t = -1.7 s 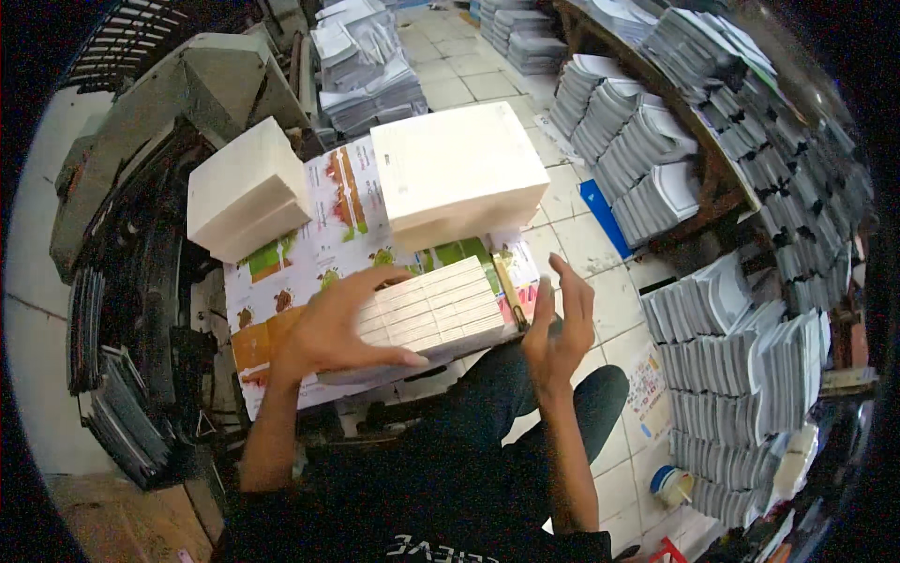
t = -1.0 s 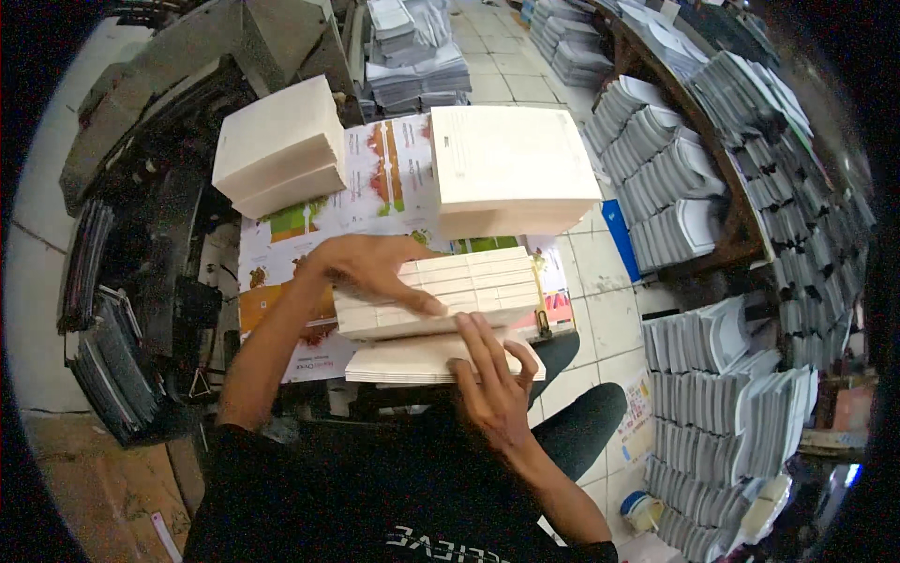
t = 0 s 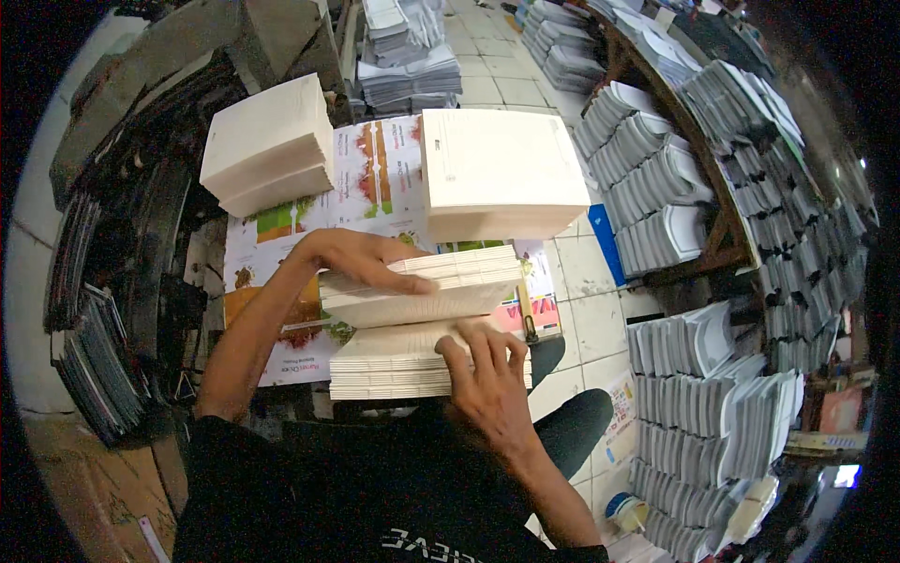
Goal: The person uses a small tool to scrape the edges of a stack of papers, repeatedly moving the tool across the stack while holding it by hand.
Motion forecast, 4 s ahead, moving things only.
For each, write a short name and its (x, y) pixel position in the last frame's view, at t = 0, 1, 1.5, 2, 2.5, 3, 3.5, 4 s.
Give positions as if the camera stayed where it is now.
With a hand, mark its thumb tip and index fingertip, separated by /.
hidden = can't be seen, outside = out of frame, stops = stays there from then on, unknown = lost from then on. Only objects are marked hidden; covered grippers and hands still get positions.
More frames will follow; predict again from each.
stack of cream sewn paper sections: (426, 321) (432, 310) (415, 291) (227, 112) (250, 111) (251, 129) stops
stack of cream sewn paper sections: (502, 166) (502, 166) (502, 166) (502, 166) (502, 166) (507, 171) (419, 274) (406, 318)
left hand: (422, 291)/(430, 274) (435, 363)/(452, 254) (407, 312)/(379, 239) (200, 114)/(225, 147) (239, 101)/(251, 120) (443, 150)/(442, 171) (360, 301)/(351, 250) (349, 341)/(325, 273)
right hand: (447, 363)/(442, 342) (476, 352)/(544, 304) (461, 378)/(501, 326) (456, 385)/(487, 339) (458, 382)/(486, 334) (530, 243)/(567, 209) (488, 290)/(495, 255) (455, 354)/(498, 269)

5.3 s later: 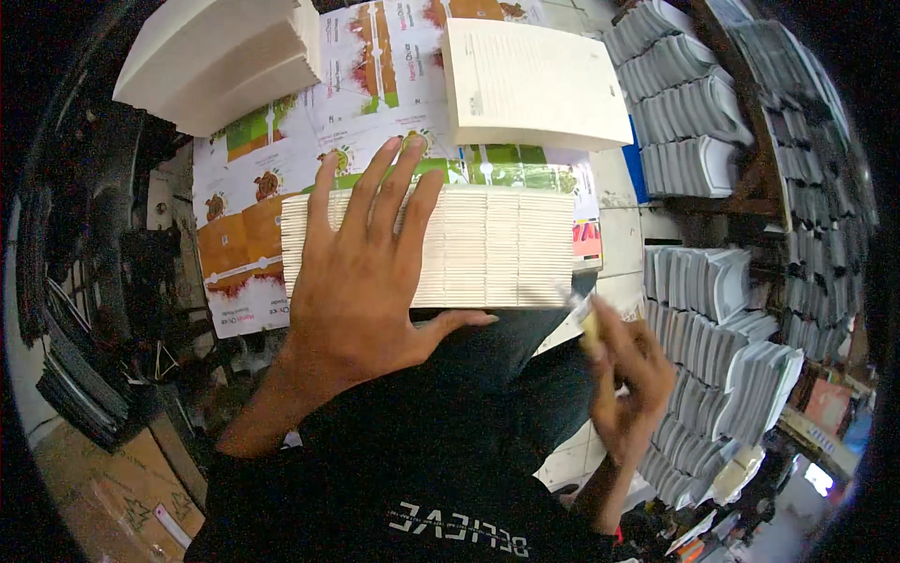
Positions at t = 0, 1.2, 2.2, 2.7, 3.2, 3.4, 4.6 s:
yellow utility knife: (586, 321) (552, 325) (551, 310) (553, 298) (550, 299) (553, 277) (548, 279)
left hand: (474, 315)/(433, 165) (454, 307)/(428, 180) (449, 306)/(425, 180) (461, 310)/(426, 194) (457, 311)/(429, 193) stops
right hand: (581, 341)/(596, 293) (574, 359)/(564, 308) (567, 357)/(555, 294) (569, 350)/(561, 280) (563, 348)/(550, 280) (560, 335)/(554, 263) (568, 326)/(556, 259)

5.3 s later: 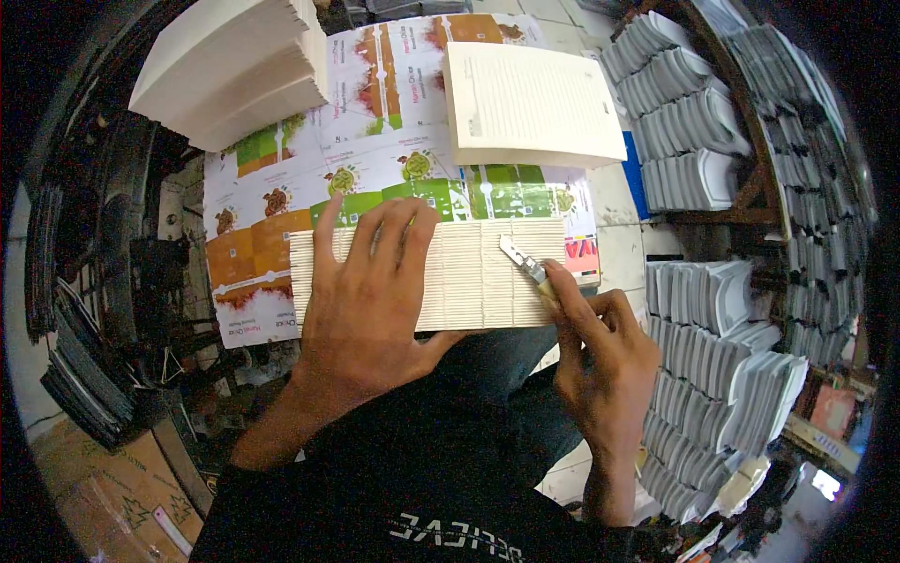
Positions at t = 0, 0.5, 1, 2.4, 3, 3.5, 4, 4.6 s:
yellow utility knife: (544, 283) (568, 264) (519, 344) (506, 332) (508, 311) (504, 321) (509, 301) (503, 305)
left hand: (453, 321)/(425, 204) (464, 318)/(430, 212) (444, 316)/(385, 207) (443, 307)/(386, 219) (436, 310)/(387, 221) (438, 309)/(389, 223) (436, 309)/(386, 226) (431, 309)/(391, 220)
right hand: (562, 318)/(554, 266) (580, 315)/(575, 257) (531, 381)/(503, 324) (523, 359)/(487, 320) (520, 356)/(490, 297) (527, 353)/(483, 309) (518, 349)/(493, 283) (518, 344)/(484, 288)

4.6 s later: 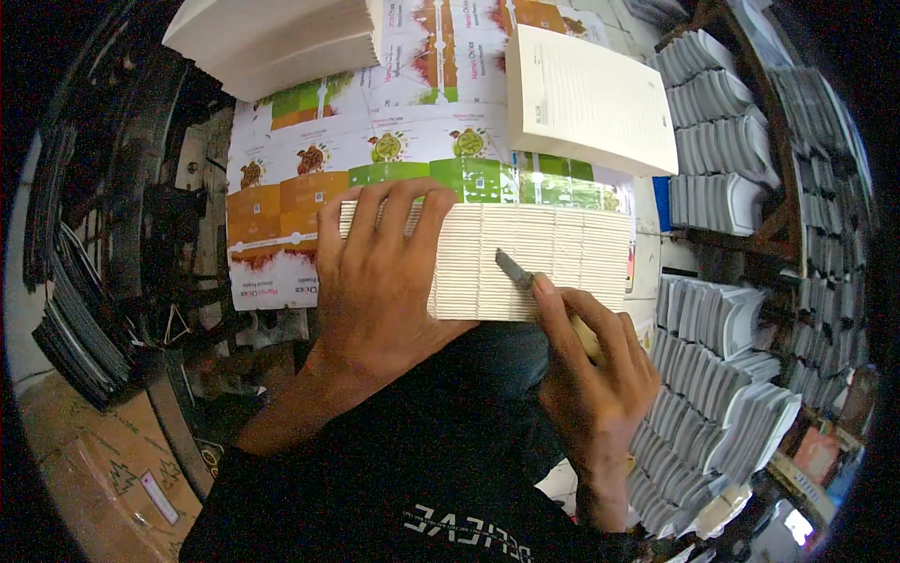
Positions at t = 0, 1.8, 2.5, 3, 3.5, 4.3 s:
yellow utility knife: (551, 300) (553, 263) (549, 272) (560, 251) (489, 343) (488, 334)
left hand: (470, 293)/(447, 195) (472, 296)/(438, 202) (471, 297)/(443, 199) (466, 300)/(433, 198) (418, 290)/(389, 184) (427, 283)/(391, 184)
right hand: (557, 341)/(539, 280) (563, 306)/(539, 251) (561, 324)/(539, 251) (573, 291)/(557, 239) (503, 385)/(478, 325) (500, 378)/(475, 323)

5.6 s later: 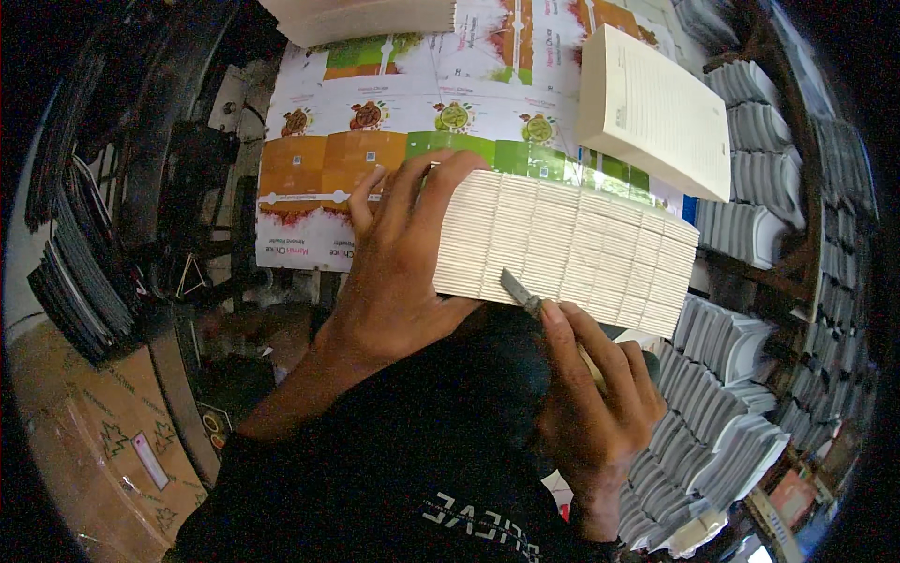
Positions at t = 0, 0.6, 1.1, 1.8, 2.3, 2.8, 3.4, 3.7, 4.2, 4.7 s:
yellow utility knife: (554, 324) (569, 300) (555, 306) (564, 292) (555, 272) (564, 277) (569, 255) (568, 261) (622, 283) (650, 238)
left hand: (489, 271)/(477, 163) (488, 273)/(476, 164) (487, 271)/(477, 163) (485, 271)/(474, 166) (486, 272)/(468, 167) (484, 274)/(472, 167) (488, 274)/(470, 168) (487, 275)/(470, 168) (485, 278)/(472, 172) (471, 280)/(476, 135)
right hand: (558, 369)/(547, 305) (562, 345)/(560, 286) (559, 348)/(548, 289) (564, 338)/(558, 276) (570, 313)/(551, 264) (576, 320)/(557, 262) (587, 298)/(566, 243) (579, 316)/(564, 243) (631, 310)/(638, 264) (653, 240)/(661, 227)

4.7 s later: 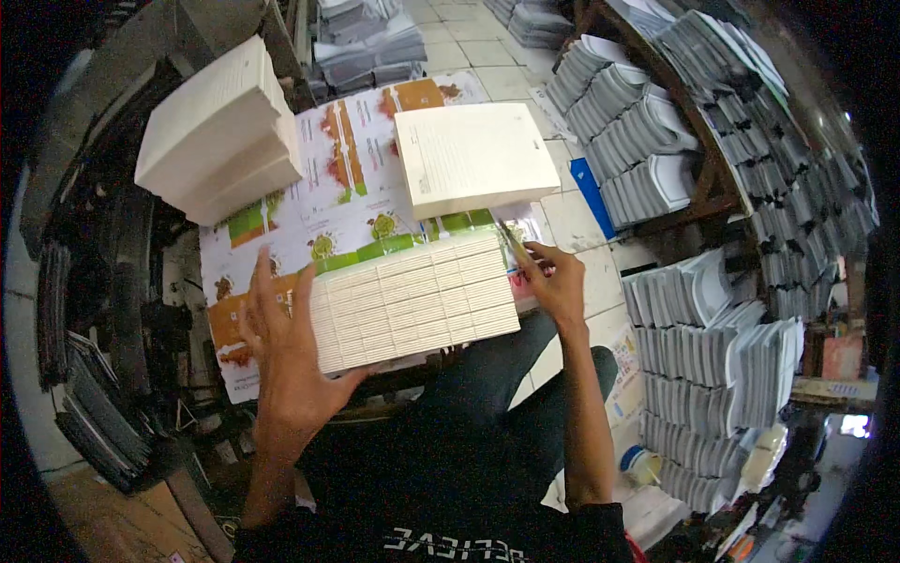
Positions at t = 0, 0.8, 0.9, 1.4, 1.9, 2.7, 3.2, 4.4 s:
stack of cream sewn paper sections: (411, 301) (398, 303) (399, 302) (391, 295) (390, 308) (390, 309) (397, 311) (395, 303)
left hand: (368, 356)/(317, 259) (386, 328)/(398, 246) (386, 320)/(396, 250) (389, 266)/(389, 244) (397, 251)/(388, 242) (398, 234)/(382, 259) (364, 344)/(372, 260) (342, 336)/(338, 317)
right hand: (525, 255)/(529, 240) (428, 380)/(423, 357) (425, 371)/(426, 354) (432, 354)/(427, 330) (429, 333)/(422, 298) (443, 357)/(425, 290) (448, 333)/(442, 244) (446, 316)/(463, 294)

